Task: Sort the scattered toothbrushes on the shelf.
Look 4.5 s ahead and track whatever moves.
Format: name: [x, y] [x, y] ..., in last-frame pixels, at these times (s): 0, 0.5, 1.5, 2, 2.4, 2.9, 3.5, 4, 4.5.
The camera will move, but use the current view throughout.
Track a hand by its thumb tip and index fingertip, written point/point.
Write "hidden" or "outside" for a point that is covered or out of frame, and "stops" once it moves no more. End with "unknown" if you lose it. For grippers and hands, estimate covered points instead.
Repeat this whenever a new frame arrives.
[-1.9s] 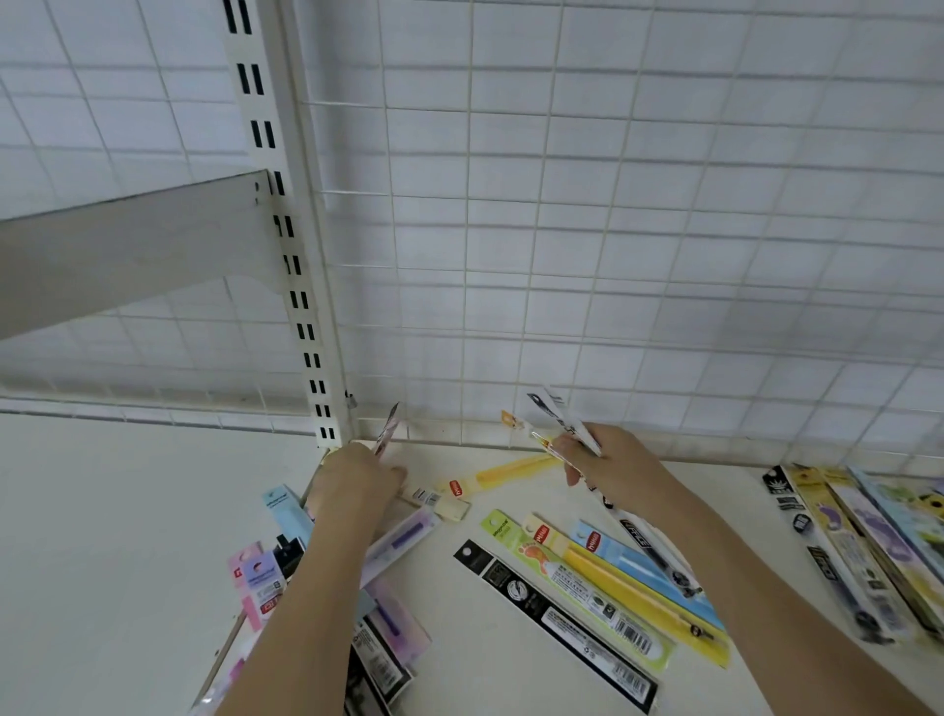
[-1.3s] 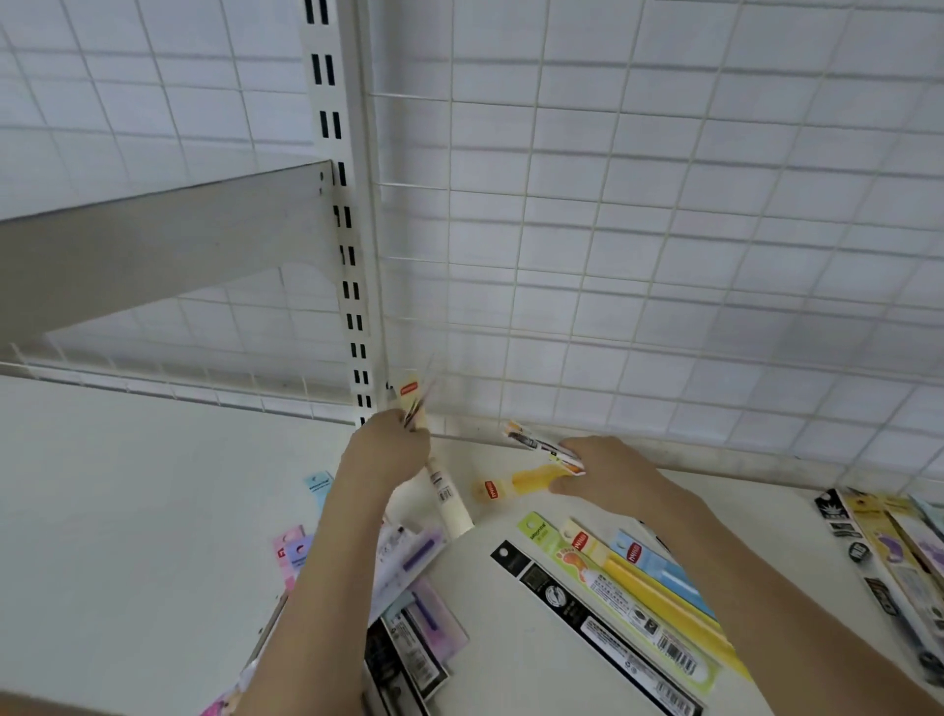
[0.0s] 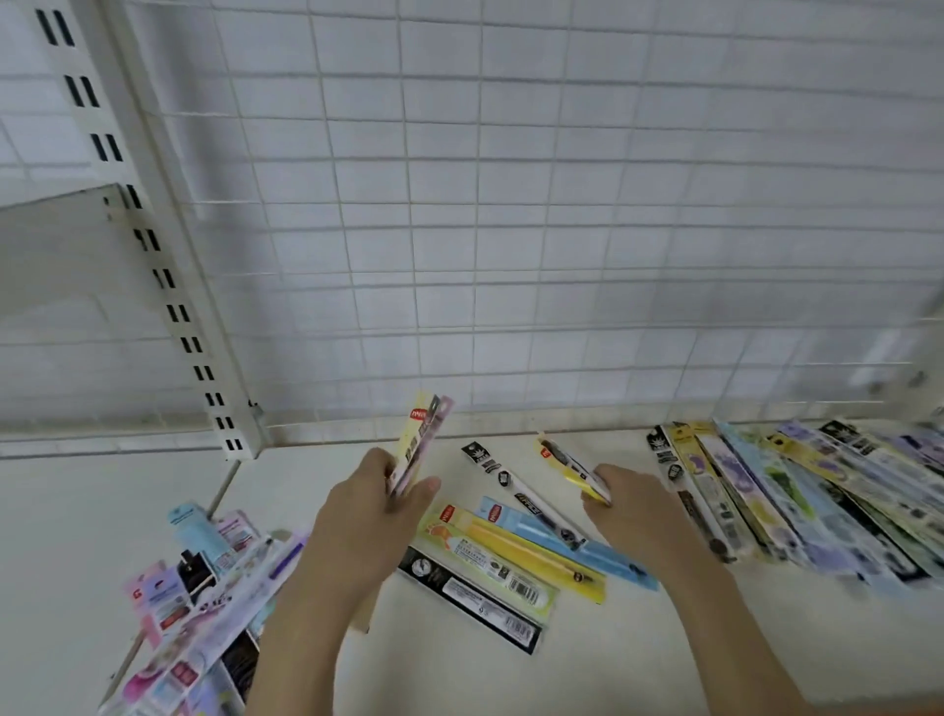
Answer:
bunch of pink and cream toothbrush packs: [409, 465] [363, 509] [424, 539] [421, 557] [356, 533] [238, 592] [65, 596] [195, 578] [207, 594]
bunch of yellow, blue and black toothbrush packs: [578, 472] [523, 473] [579, 514] [566, 512] [509, 525] [451, 540] [380, 514] [389, 510] [375, 521]
left hand: [432, 465]/[399, 489] [365, 515]/[356, 558] [454, 535]/[416, 570] [398, 572]/[403, 587] [349, 554]/[345, 558] [224, 614]/[230, 653] [52, 634]/[22, 679] [226, 611]/[172, 630] [215, 648]/[173, 637]
right hand: [586, 491]/[601, 507] [539, 497]/[543, 489] [564, 531]/[592, 534] [574, 525]/[582, 531] [544, 535]/[537, 527] [477, 556]/[475, 544] [389, 536]/[390, 539] [383, 529]/[397, 521] [379, 543]/[389, 532]

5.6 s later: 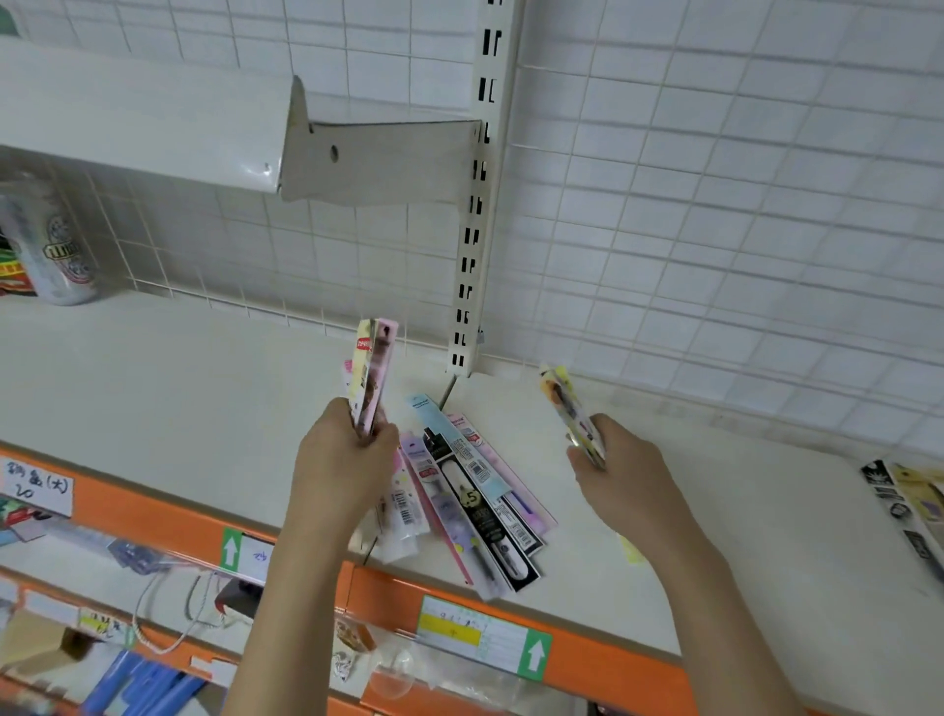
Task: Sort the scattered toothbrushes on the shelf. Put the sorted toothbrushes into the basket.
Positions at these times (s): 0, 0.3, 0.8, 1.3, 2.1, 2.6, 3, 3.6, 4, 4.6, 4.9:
bunch of pink and cream toothbrush packs: [369, 406] [334, 412] [394, 432] [370, 431] [416, 448] [428, 433] [425, 405] [568, 411] [619, 425] outside outside
bunch of yellow, blue and black toothbrush packs: [581, 431] [486, 417] [506, 421] [549, 445] [511, 472] [484, 459] [581, 441] [739, 431] [821, 443] outside outside
left hand: [378, 429]/[378, 441] [348, 421]/[348, 426] [431, 446]/[386, 475] [381, 444]/[368, 464] [437, 481]/[396, 476] [406, 481]/[396, 466] [433, 426]/[427, 412] [590, 429]/[587, 432] [647, 439]/[641, 450] outside outside
right hand: [573, 443]/[579, 453] [474, 437]/[500, 440] [486, 443]/[524, 449] [536, 475]/[552, 467] [459, 482]/[529, 465] [501, 488]/[514, 483] [595, 472]/[602, 472] [705, 460]/[730, 455] [794, 486]/[812, 487] outside outside

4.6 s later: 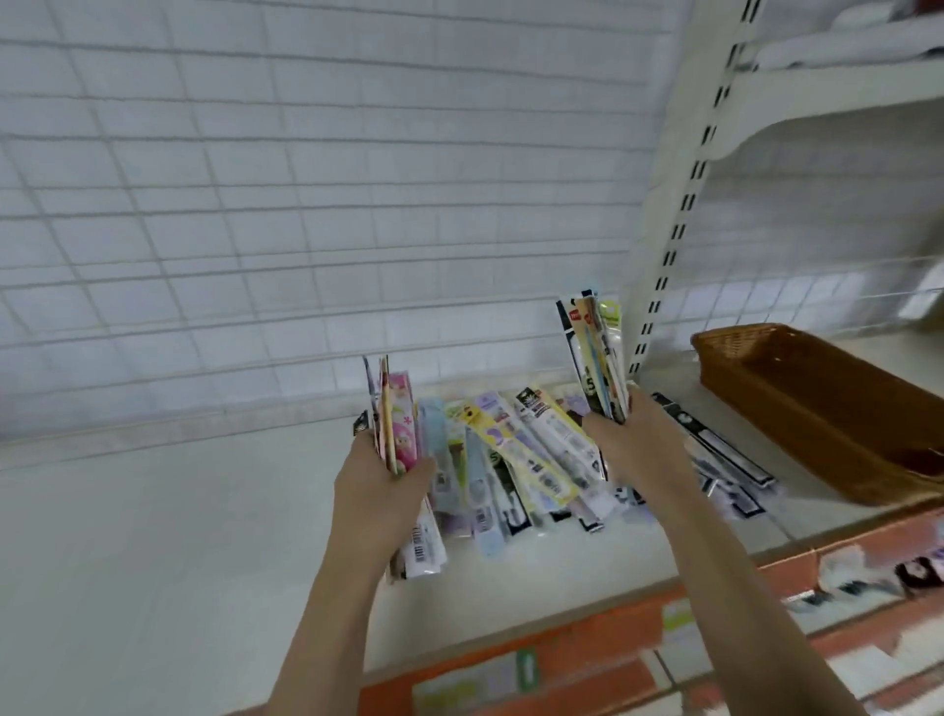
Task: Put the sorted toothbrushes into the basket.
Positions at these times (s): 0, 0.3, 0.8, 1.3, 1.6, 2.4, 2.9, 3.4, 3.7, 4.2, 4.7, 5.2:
bunch of pink and cream toothbrush packs: [397, 450] [435, 419] [480, 398] [733, 403] [756, 416] [856, 373] [825, 430] [815, 423] stops
bunch of yellow, blue and black toothbrush packs: [600, 376] [638, 381] [705, 354] [889, 365] [848, 411] [865, 424] stops
bunch of lilac, pink and black toothbrush packs: [509, 450] [509, 450] [509, 450] [509, 450] [509, 450] [509, 450] [509, 450] [509, 450] [509, 450] [509, 450] [529, 447] [521, 446]
bunch of blue, pink and black toothbrush packs: [705, 458] [705, 458] [705, 458] [705, 458] [705, 458] [705, 458] [705, 458] [705, 458] [705, 458] [705, 458] [651, 433] [651, 428]
left hand: [427, 458]/[412, 446] [464, 425]/[454, 404] [526, 407]/[521, 416] [761, 401]/[780, 418] [793, 417]/[800, 430] [894, 355]/[881, 357] [868, 412]/[786, 363] [836, 385]/[810, 381] [731, 434]/[717, 431] [549, 473]/[500, 463] [605, 436]/[509, 406] [579, 457]/[484, 411]
right hand: [586, 418]/[602, 422] [625, 428]/[626, 417] [698, 394]/[702, 378] [884, 387]/[884, 366] [870, 437]/[857, 376] [927, 358]/[911, 360] [901, 405]/[886, 405] [926, 353]/[910, 359] [832, 388]/[816, 393] [649, 435]/[657, 402] [627, 432]/[651, 403] [637, 447]/[658, 411]

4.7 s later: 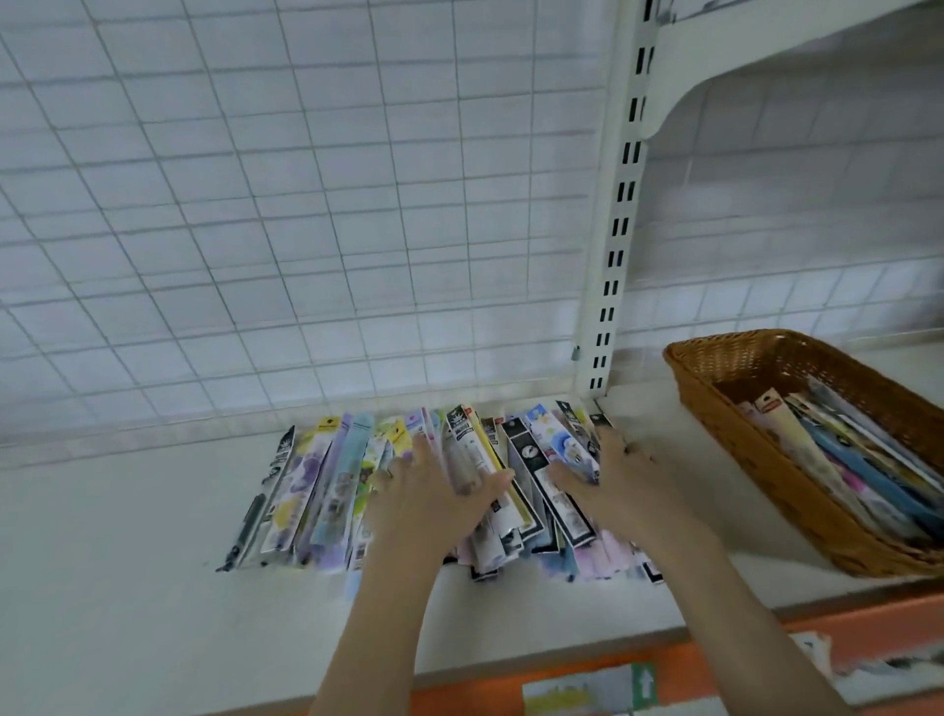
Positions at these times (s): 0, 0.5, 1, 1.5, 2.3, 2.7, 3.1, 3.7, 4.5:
bunch of lilac, pink and black toothbrush packs: [450, 472] [448, 469] [455, 464] [457, 445] [463, 403] [589, 403] [599, 432] [751, 378] [829, 452]
bunch of blue, pink and black toothbrush packs: [578, 465] [584, 458] [600, 457] [607, 458] [701, 343] [887, 351] [851, 420] [866, 444] [866, 444]
left hand: [508, 469]/[420, 428] [487, 489]/[396, 433] [470, 488]/[437, 468] [461, 483]/[444, 478] [480, 432]/[469, 433] [627, 424]/[606, 425] [646, 461]/[625, 467] [795, 386]/[782, 378] [865, 414]/[785, 380]
right hand: [544, 463]/[594, 427] [561, 481]/[601, 438] [585, 491]/[609, 442] [605, 487]/[627, 470] [668, 359]/[695, 334] [853, 364]/[878, 339] [837, 439]/[859, 392] outside/[924, 384] outside

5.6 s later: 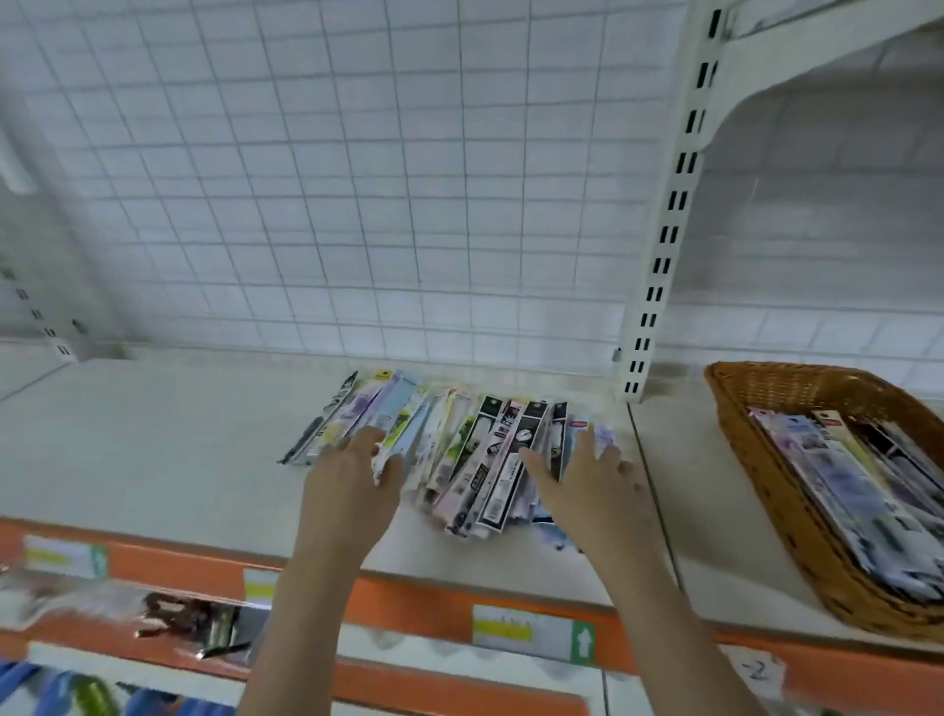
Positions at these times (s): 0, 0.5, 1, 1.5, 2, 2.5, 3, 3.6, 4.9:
bunch of purple-footprint and light blue toothbrush packs: [372, 416] [370, 411] [378, 417] [388, 415] [407, 420] [412, 398] [385, 379] [579, 398] [747, 414]
bunch of black and pink toothbrush packs: [531, 465] [515, 450] [550, 451] [559, 425] [543, 419] [550, 415] [571, 416] outside [819, 480]
left hand: [393, 452]/[381, 433] [353, 428]/[348, 409] [374, 430]/[360, 402] [392, 436]/[365, 399] [403, 444]/[378, 416] [385, 430]/[374, 405] [358, 425]/[353, 387] [596, 470]/[575, 424] [804, 461]/[822, 457]
right hand: [525, 451]/[582, 429] [483, 453]/[559, 408] [534, 463]/[590, 433] [550, 444]/[579, 407] [530, 451]/[561, 401] [526, 440]/[559, 391] [538, 430]/[563, 375] [937, 450]/outside outside

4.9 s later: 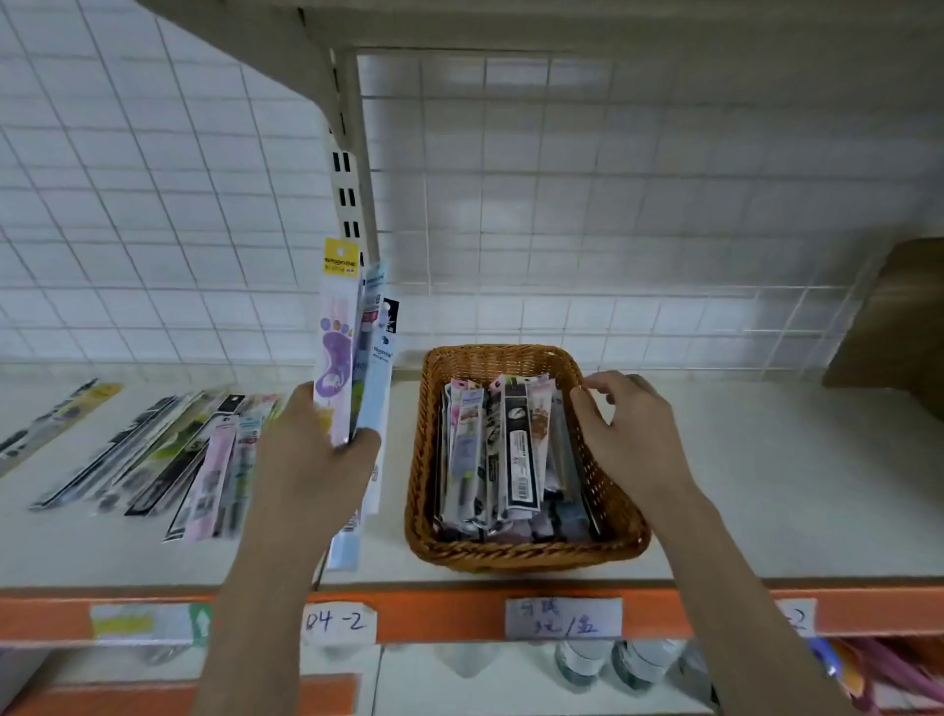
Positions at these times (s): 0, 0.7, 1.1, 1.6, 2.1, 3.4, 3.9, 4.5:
bunch of purple-footprint and light blue toothbrush packs: [351, 391] [470, 427] [494, 426] [473, 430] stops
bunch of yellow, black and green toothbrush packs: [52, 424] [52, 424] [52, 424] [52, 424] [52, 424] [54, 421] [105, 427] [191, 438]
bunch of pale pink and black toothbrush packs: [214, 472] [214, 472] [214, 472] [214, 472] [214, 472] [223, 451] [227, 443] [265, 440]
left hand: [356, 429]/[348, 424] [497, 417]/[466, 390] [510, 416]/[487, 385] [501, 388]/[482, 387] [274, 439]/[284, 437] [76, 432]/[15, 409] [62, 422]/[55, 424] [190, 455]/[158, 403]
right hand: [574, 390]/[581, 378] [620, 460]/[615, 446] [624, 460]/[617, 442] [634, 413]/[623, 397] [471, 398]/[473, 377] [163, 455]/[258, 412] [194, 442]/[254, 416] [228, 458]/[288, 428]

